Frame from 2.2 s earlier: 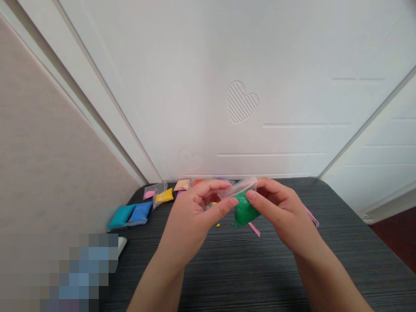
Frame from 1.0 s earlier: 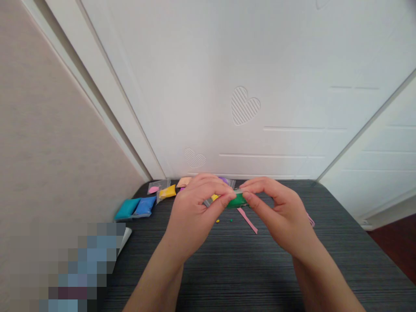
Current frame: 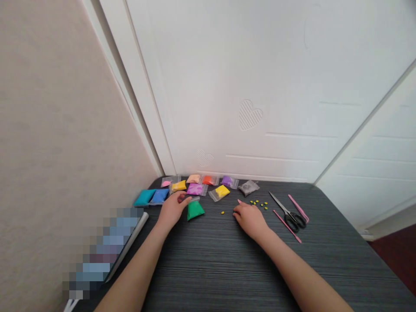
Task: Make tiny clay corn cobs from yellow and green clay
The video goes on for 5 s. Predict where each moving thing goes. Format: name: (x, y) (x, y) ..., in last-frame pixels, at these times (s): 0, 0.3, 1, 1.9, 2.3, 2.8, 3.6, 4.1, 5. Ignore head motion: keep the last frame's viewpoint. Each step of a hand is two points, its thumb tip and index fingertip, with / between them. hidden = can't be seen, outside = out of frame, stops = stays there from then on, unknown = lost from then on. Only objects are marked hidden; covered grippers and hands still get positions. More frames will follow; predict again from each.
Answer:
left hand: (189, 197)/(187, 193) (204, 201)/(204, 198) (219, 210)/(222, 209) (216, 212)/(219, 208) (216, 213)/(219, 209) (216, 212)/(219, 209) (224, 222)/(228, 216) (232, 225)/(235, 223) (222, 214)/(223, 211)
right hand: (234, 216)/(234, 209) (234, 217)/(235, 212) (240, 220)/(246, 225) (233, 231)/(238, 227) (239, 240)/(236, 224) (239, 243)/(234, 228) (245, 232)/(241, 216) (252, 219)/(251, 216) (237, 247)/(232, 226)

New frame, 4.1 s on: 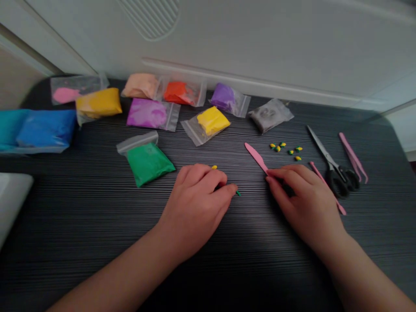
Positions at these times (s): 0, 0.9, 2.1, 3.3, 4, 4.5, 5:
tiny green clay piece: (239, 193) hidden (234, 182) hidden hidden hidden hidden
left hand: (231, 195)/(237, 190) (209, 179)/(214, 173) (214, 179)/(218, 175) (193, 165)/(197, 159) stops
right hand: (271, 182)/(267, 173) (240, 236)/(232, 196) (250, 204)/(241, 180) (256, 208)/(248, 195) (253, 215)/(247, 210) (251, 217)/(244, 210) (252, 216)/(242, 207)

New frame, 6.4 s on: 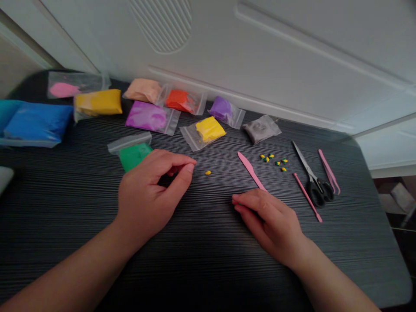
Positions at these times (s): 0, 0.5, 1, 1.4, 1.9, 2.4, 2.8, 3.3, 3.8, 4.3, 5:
right hand: (244, 215)/(232, 201) (241, 218)/(231, 206) (235, 225)/(237, 217) (246, 214)/(233, 199) (234, 226)/(237, 219) (241, 217)/(231, 206) (248, 212)/(232, 198) (236, 225)/(241, 218) (245, 213)/(231, 203) (244, 210)/(231, 197) (241, 210)/(231, 203)

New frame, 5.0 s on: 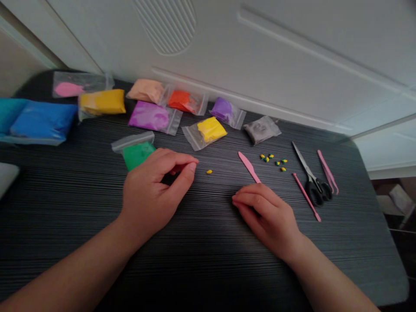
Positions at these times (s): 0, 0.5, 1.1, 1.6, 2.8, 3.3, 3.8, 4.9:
left hand: (191, 169)/(196, 165) (190, 169)/(196, 165) (186, 162)/(191, 158) (185, 164)/(190, 160) stops
right hand: (242, 209)/(232, 201) (242, 207)/(233, 196) (231, 207)/(230, 197) (235, 228)/(229, 200) (234, 233)/(227, 201) (233, 233)/(227, 201) (232, 235)/(225, 203) (227, 245)/(217, 210)

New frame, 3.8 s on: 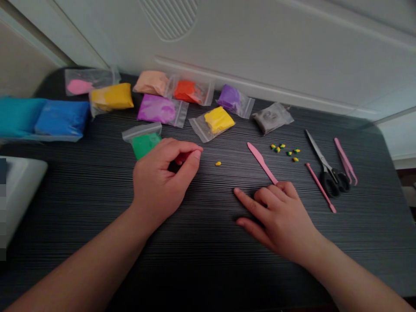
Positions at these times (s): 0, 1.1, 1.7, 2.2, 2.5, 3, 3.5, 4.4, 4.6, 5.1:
pink plastic clay knife: (262, 164) (262, 164) (262, 164) (262, 164) (262, 164) (262, 164) (262, 164) (260, 158) (263, 157) (246, 194)
right hand: (242, 224)/(235, 193) (238, 233)/(227, 201) (248, 219)/(242, 183) (245, 238)/(227, 201) (244, 235)/(228, 195) (242, 209)/(235, 175) (239, 192)/(234, 190) (271, 174)/(270, 171) (269, 172)/(273, 174) (251, 210)/(254, 207)

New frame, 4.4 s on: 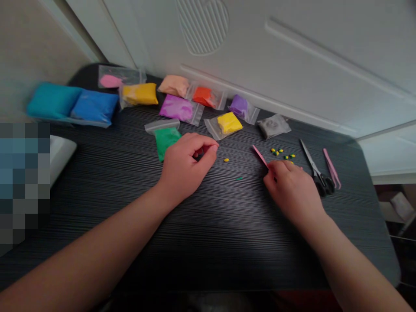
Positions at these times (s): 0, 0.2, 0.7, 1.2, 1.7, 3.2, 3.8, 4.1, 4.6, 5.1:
pink plastic clay knife: (262, 159) (264, 158) (248, 188) (243, 185) (244, 190) (269, 174) (266, 172) stops
small yellow clay cob: (226, 160) (226, 160) (226, 160) (226, 160) (226, 160) (226, 160) (226, 160) (227, 160) (239, 174) (246, 188)
left hand: (216, 149)/(218, 150) (215, 149)/(218, 150) (215, 149)/(219, 150) (215, 149)/(218, 150) (215, 148)/(218, 150) (239, 185)/(242, 182) (233, 178)/(232, 174) (228, 164)/(227, 159) (238, 179)/(239, 175) (246, 194)/(245, 191)
right hand: (271, 172)/(270, 170) (269, 170)/(272, 173) (253, 201)/(255, 200) (250, 199)/(253, 202) (249, 204)/(251, 208) (273, 188)/(271, 179) (272, 185)/(272, 172) (276, 185)/(273, 174) (274, 188)/(269, 179) (270, 190)/(264, 180)

